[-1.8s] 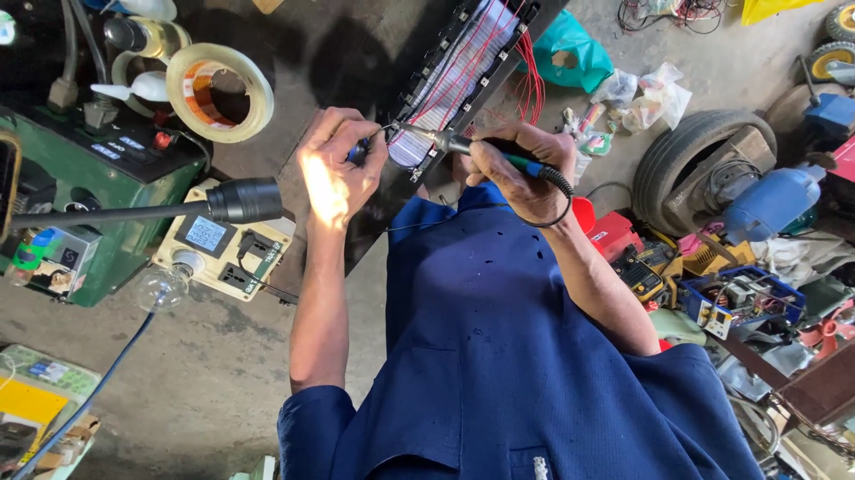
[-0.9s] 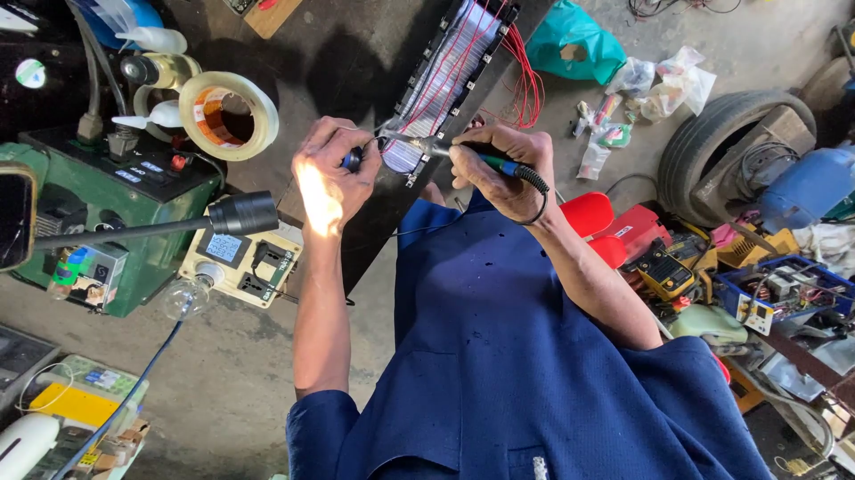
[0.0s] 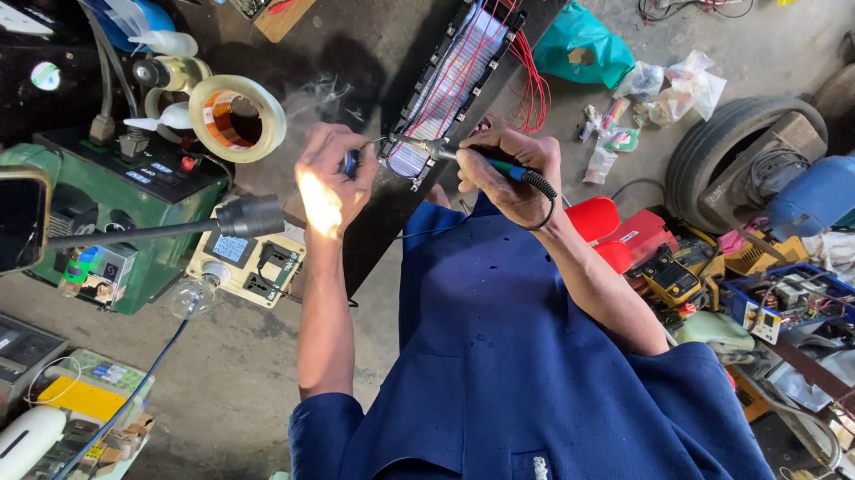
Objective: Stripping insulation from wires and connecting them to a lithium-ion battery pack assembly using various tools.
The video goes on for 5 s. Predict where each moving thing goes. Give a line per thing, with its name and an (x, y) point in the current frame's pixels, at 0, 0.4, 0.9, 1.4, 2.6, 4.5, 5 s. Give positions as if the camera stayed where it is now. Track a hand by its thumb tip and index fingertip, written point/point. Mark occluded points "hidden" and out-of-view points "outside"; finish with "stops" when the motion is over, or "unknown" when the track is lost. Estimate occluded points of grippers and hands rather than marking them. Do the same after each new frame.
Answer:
soldering iron with blue-green handle: (489, 163) (489, 165) (488, 165) (486, 165) (489, 137) hidden hidden
blue spool of solder wire: (350, 163) (355, 163) (355, 162) (357, 161) (342, 190) stops
left hand: (365, 143)/(368, 148) (372, 142)/(375, 148) (373, 142)/(375, 149) (373, 141)/(376, 149) (468, 260)/(466, 228) (309, 237)/(301, 236) (366, 235)/(351, 238)
right hand: (474, 148)/(460, 149) (469, 144)/(458, 143) (466, 144)/(459, 140) (464, 142)/(459, 135) (443, 159)/(436, 143) unknown

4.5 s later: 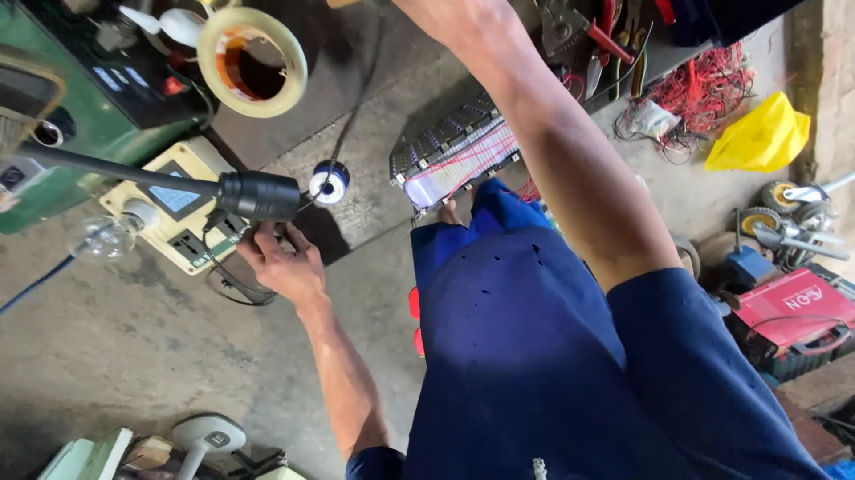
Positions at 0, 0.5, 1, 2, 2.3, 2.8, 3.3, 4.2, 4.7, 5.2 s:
left hand: (280, 226)/(272, 222) (348, 249)/(330, 247) (524, 191)/(511, 174) (534, 130)/(522, 130) (518, 140)/(509, 139) (514, 141)/(504, 143) (545, 123)/(529, 123) (535, 128)/(533, 125) (543, 127)/(532, 133) (533, 135)/(528, 138)

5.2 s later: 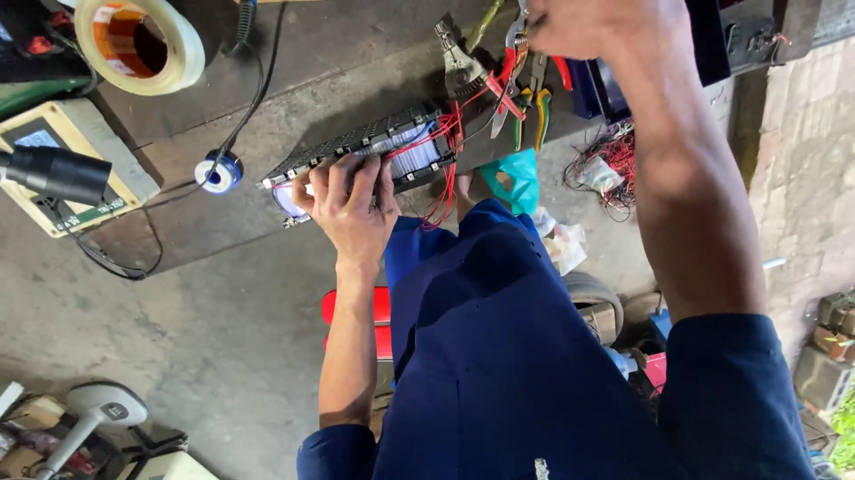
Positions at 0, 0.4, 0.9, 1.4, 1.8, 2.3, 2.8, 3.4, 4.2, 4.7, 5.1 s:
thin red battery lead wire: (468, 101) (415, 145) (471, 123) (473, 128) (476, 134) (394, 165) (319, 193) (325, 208) (327, 217) (324, 210) (327, 204)
thin black battery lead wire: (492, 115) (487, 124) (482, 137) (478, 138) (480, 137) hidden hidden (483, 136) stops
left hand: (384, 160)/(380, 163) (356, 196)/(357, 194) (325, 197)/(329, 190) (314, 186)/(302, 201) (300, 187)/(306, 187) (427, 207)/(412, 178) (331, 208)/(332, 204) (288, 227)/(289, 226) (311, 259)/(311, 258) (304, 247)/(305, 251) (330, 251)/(332, 252)
right hand: (527, 45)/(520, 25) (462, 136)/(478, 125) (528, 110)/(523, 101) (522, 136)/(531, 133) (514, 146)/(533, 137) (483, 182)/(497, 188) (325, 182)/(363, 165) (367, 172)/(370, 173) (360, 180)/(366, 183) stops

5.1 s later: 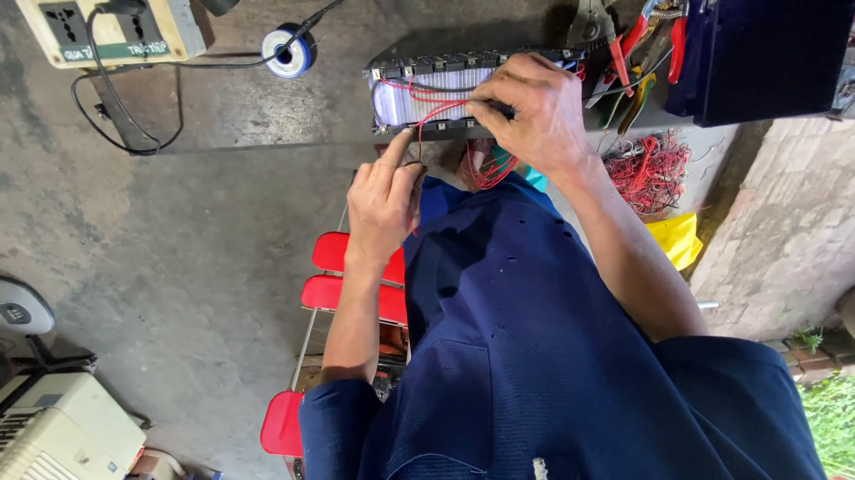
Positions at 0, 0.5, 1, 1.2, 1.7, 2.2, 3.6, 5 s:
left hand: (415, 170)/(416, 171) (414, 145)/(410, 149) (422, 166)/(425, 155) (413, 162)/(416, 149) (430, 146)/(431, 147) (408, 142)/(411, 143) (424, 144)/(424, 148) (434, 137)/(439, 137)
right hand: (467, 98)/(477, 102) (467, 97)/(475, 98) (469, 102)/(475, 98) (470, 101)/(474, 98) (483, 89)/(492, 92) (495, 95)/(487, 98) (574, 92)/(587, 55) (460, 96)/(461, 98)

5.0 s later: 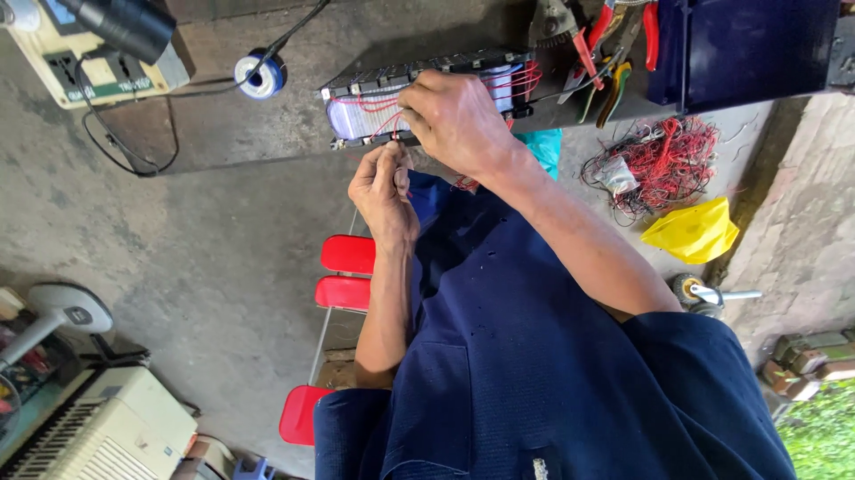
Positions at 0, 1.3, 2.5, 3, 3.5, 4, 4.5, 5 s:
thin red battery lead wire: (387, 124) (411, 131) (449, 172) (450, 169) (459, 183) (468, 183) (450, 156) (450, 156)
red-handled shears: (631, 13) (631, 13) (589, 36) (692, 109) (497, 226) (491, 229) (577, 232) (684, 318)
left hand: (391, 146)/(397, 146) (401, 160)/(398, 156) (431, 199)/(435, 210) (436, 190)/(441, 194) (448, 203)/(451, 212) (448, 213)/(446, 222) (536, 216)/(539, 222) (697, 261)/(688, 257)
right hand: (407, 106)/(409, 108) (657, 119)/(651, 112) (578, 41)/(576, 52) (570, 200)/(573, 200) (477, 235)/(478, 227) (470, 238)/(476, 233) (541, 244)/(544, 230) (641, 295)/(644, 300)

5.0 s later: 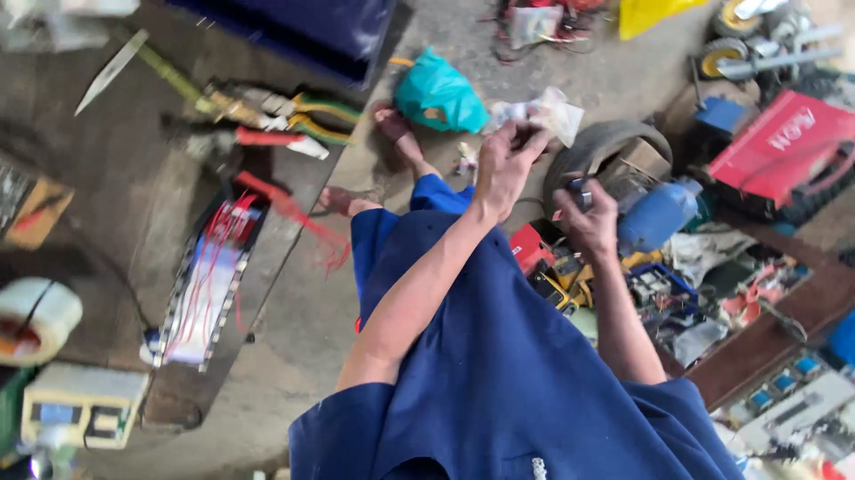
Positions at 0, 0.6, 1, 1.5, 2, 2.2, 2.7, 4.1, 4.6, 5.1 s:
thin red battery lead wire: (239, 309) (239, 309) (239, 309) (236, 307) (230, 306) (196, 322) (181, 337) (201, 331) (204, 325) (202, 321)
red-handled shears: (581, 196) (502, 199) (291, 62) (228, 47) stops
metal wire stripper with red grips: (220, 144) (220, 144) (220, 144) (211, 155) (183, 132) (124, 121) (229, 199) (275, 323) (277, 322) (288, 310)
left hand: (547, 131)/(542, 129) (453, 192)/(450, 169) (289, 327)/(289, 320) (243, 320)/(250, 310) (235, 325)/(228, 315) (214, 347)/(203, 325) (194, 358)/(185, 345) (238, 338)/(240, 341) (245, 335)/(247, 339) (247, 327)/(249, 333)
right hand: (553, 188)/(561, 189) (493, 211)/(481, 192) (293, 94)/(302, 78) (245, 149)/(202, 128) (217, 120)/(180, 109) (178, 107)/(124, 94) (270, 214)/(240, 193) (306, 333)/(296, 333) (304, 335)/(312, 337) (310, 324)/(318, 323)

